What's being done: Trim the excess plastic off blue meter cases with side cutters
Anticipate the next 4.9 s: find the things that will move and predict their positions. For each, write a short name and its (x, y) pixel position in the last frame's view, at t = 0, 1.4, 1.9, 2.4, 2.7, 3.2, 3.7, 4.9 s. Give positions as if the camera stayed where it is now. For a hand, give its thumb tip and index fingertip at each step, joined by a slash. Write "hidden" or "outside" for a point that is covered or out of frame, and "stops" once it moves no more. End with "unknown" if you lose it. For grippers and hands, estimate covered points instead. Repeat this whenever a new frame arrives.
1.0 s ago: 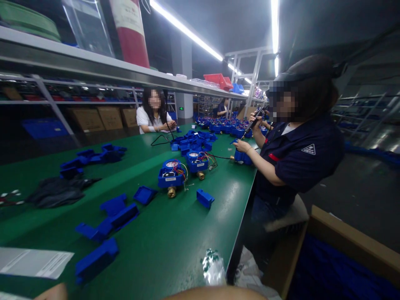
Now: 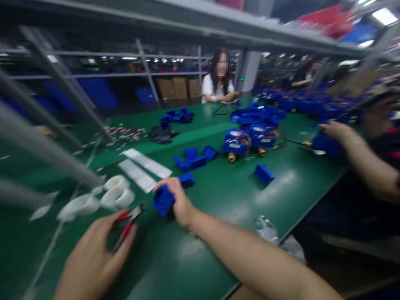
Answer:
red-handled side cutters: (128, 223) (134, 233) (141, 229) (114, 219) (127, 224) (129, 237) (110, 223) (130, 225)
blue plastic meter case: (164, 200) (139, 221) (153, 210) (144, 223) (170, 207) (153, 248) (131, 227) (157, 214)
left hand: (136, 229)/(129, 214) (121, 247)/(120, 235) (133, 239)/(127, 239) (115, 227)/(111, 217) (118, 235)/(115, 217) (130, 248)/(136, 228) (116, 224)/(128, 228) (120, 237)/(119, 227)
right hand: (169, 187)/(157, 194) (139, 213)/(137, 210) (156, 192)/(148, 199) (131, 241)/(141, 219) (164, 176)/(157, 202) (140, 201)/(134, 240) (137, 211)/(133, 203) (160, 186)/(156, 203)

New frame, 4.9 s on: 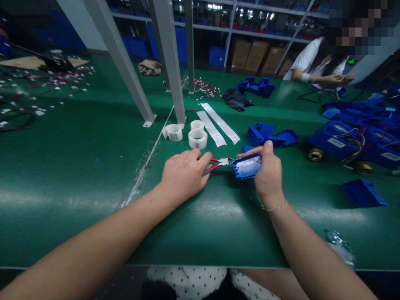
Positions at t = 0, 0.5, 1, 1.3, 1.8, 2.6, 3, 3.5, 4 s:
blue plastic meter case: (248, 167) (247, 167) (247, 165) (244, 169) (241, 165) stops
left hand: (208, 168)/(207, 160) (208, 170)/(207, 163) (206, 165)/(202, 162) (202, 160)/(201, 154) (220, 170)/(214, 172) (220, 175)/(214, 177) (220, 176)/(213, 178) (220, 176)/(214, 178) (224, 175)/(219, 179)
right hand: (271, 143)/(244, 158) (271, 142)/(243, 158) (269, 142)/(243, 152) (261, 161)/(226, 152) (224, 172)/(237, 149) (227, 172)/(238, 151) (227, 173)/(237, 151) (228, 173)/(237, 151) (226, 169)/(236, 150)

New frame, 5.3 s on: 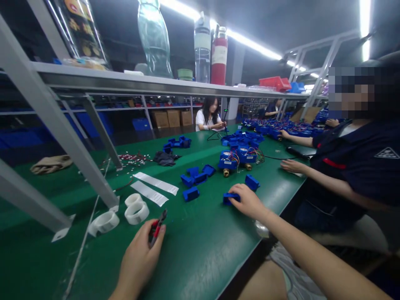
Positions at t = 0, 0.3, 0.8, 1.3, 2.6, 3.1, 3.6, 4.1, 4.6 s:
red-handled side cutters: (157, 228) (157, 228) (157, 228) (159, 229) (153, 226) (146, 225) (128, 224) (145, 224) (155, 223)
blue plastic meter case: (231, 198) (248, 187) (235, 201) (250, 202) hidden hidden hidden hidden hidden
blue plastic meter case: (191, 194) (191, 194) (191, 194) (191, 194) (183, 195) (176, 203) (165, 216) (172, 223) (182, 213)
blue plastic meter case: (252, 182) (252, 182) (237, 194) (254, 197) hidden hidden hidden hidden hidden
left hand: (165, 226)/(160, 223) (166, 225)/(160, 224) (164, 227)/(160, 225) (166, 227)/(161, 225) (158, 225)/(157, 224) (154, 223)/(158, 221) (140, 222)/(149, 223) (152, 223)/(158, 233) (157, 240)/(151, 224)
right hand: (231, 198)/(229, 196) (248, 184)/(249, 184) (237, 203)/(234, 190) (251, 205)/(252, 197) (185, 188)/(185, 192) (180, 195)/(165, 209) (171, 205)/(163, 209) (170, 221)/(160, 217) (182, 193)/(172, 208)

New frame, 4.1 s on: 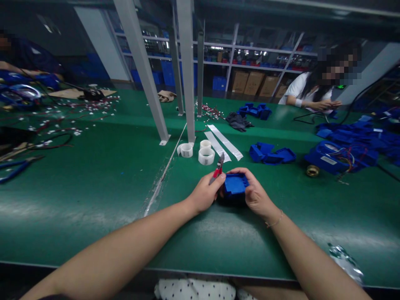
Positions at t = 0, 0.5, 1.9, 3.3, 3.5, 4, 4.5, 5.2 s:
red-handled side cutters: (218, 170) (224, 175) (233, 186) (231, 189) (225, 176) (230, 187) (228, 192) (227, 192)
blue plastic meter case: (236, 185) (244, 181) (240, 186) (241, 189) (252, 181) (255, 181) (248, 186) (247, 187)
left hand: (226, 174)/(224, 185) (222, 189)/(220, 173) (219, 193)/(221, 181) (219, 187)/(221, 183) (213, 177)/(216, 168) (219, 190)/(222, 182) (216, 196)/(217, 189) (215, 196)/(216, 190)
right hand: (250, 185)/(232, 173) (259, 164)/(242, 172) (253, 170)/(237, 176) (260, 172)/(226, 181) (243, 201)/(248, 166) (242, 181)/(253, 169) (239, 182)/(246, 180) (239, 182)/(246, 181)

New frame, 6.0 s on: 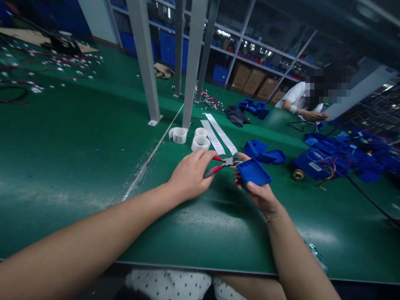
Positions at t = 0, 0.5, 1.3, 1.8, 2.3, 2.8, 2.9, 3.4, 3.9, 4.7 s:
red-handled side cutters: (220, 164) (220, 164) (219, 167) (219, 169) (218, 168) (218, 169) stops
blue plastic meter case: (254, 173) (249, 177) (250, 178) (251, 179) (251, 178) (241, 169) (242, 169) (240, 170) (240, 170) (237, 170)
left hand: (214, 171)/(218, 157) (209, 165)/(215, 153) (208, 168)/(213, 158) (207, 169)/(210, 164) (209, 169)/(207, 167) (219, 174)/(215, 173) (220, 176)/(216, 175) (221, 178)/(215, 177) (221, 179)/(214, 179) (223, 173)/(213, 183)
right hand: (246, 183)/(241, 157) (273, 163)/(230, 168) (262, 159)/(236, 168) (261, 160)/(236, 170) (262, 160)/(237, 168) (230, 183)/(244, 156) (230, 183)/(245, 157) (228, 184)/(243, 158) stops

